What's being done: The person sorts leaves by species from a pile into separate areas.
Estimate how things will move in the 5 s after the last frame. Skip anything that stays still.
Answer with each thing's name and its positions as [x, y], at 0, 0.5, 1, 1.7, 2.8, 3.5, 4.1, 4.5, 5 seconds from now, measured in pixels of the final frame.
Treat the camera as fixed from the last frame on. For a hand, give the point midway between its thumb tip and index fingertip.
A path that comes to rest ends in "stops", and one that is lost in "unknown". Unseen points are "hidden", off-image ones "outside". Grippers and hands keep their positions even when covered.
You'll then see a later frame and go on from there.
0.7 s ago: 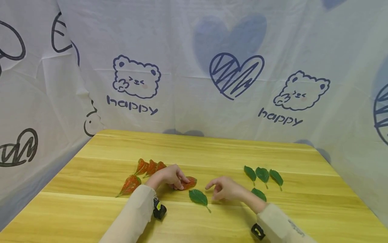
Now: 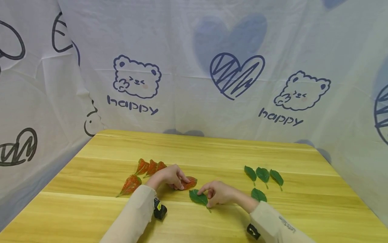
red leaf: [188, 183] [188, 183] [187, 182] [187, 181] [162, 184] [149, 186] [148, 188] stops
left hand: [186, 182] [186, 182] [184, 180] [186, 179] [164, 178] [152, 180] [148, 183] stops

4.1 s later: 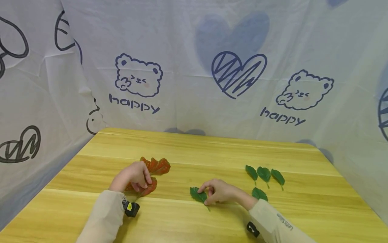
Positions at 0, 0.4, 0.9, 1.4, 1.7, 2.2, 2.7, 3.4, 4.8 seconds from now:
green leaf: [199, 195] [200, 196] [203, 197] [204, 197] [205, 198] [204, 198] [213, 196] [246, 190] [278, 197]
right hand: [200, 194] [199, 195] [203, 196] [204, 195] [204, 194] [203, 193] [210, 189] [242, 186] [273, 195]

